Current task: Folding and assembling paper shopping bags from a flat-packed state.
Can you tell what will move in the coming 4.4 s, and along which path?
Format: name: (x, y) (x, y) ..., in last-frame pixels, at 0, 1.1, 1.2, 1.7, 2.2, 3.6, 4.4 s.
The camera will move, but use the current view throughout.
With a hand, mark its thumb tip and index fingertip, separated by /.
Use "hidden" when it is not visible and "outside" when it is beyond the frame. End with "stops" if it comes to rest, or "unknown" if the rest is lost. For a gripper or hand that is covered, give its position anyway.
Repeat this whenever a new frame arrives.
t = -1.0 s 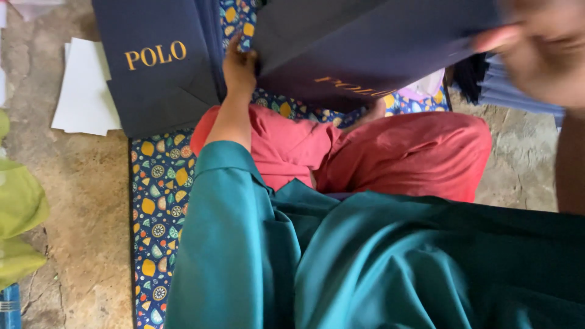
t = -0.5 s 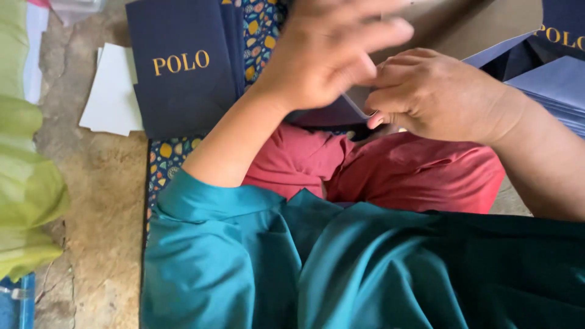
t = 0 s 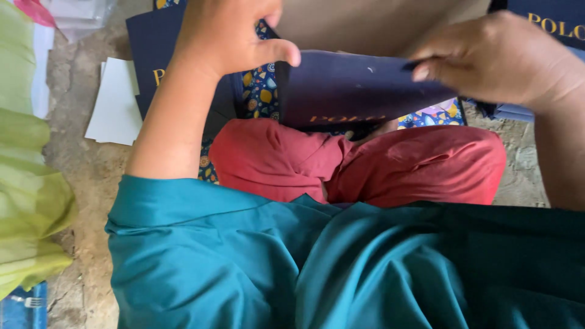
navy POLO paper shopping bag: (366, 62) (351, 68) (351, 69) (345, 70) (351, 69) (348, 71) (331, 76)
left hand: (303, 56)/(261, 26) (284, 59)/(302, 43) (306, 91)/(297, 26) (299, 92)/(297, 70) (338, 106)/(338, 55) (332, 109)/(342, 110) (355, 130)/(356, 99)
right hand: (420, 75)/(410, 61) (419, 45)/(417, 18) (410, 63)/(415, 21) (388, 88)/(391, 58) (380, 84)/(385, 59) unknown

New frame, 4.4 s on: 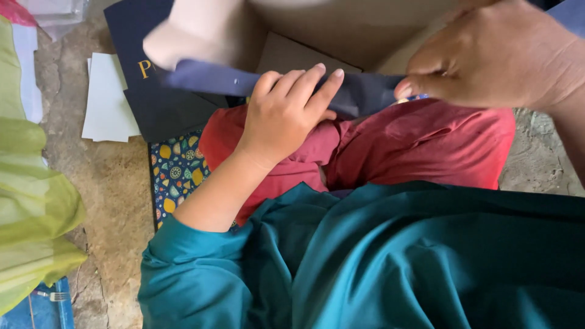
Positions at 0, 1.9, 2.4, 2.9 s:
navy POLO paper shopping bag: (311, 50) (349, 48) (308, 41) (317, 42)
left hand: (343, 109)/(340, 74) (299, 30)/(305, 34) (286, 98)/(307, 66) (318, 97)/(314, 67)

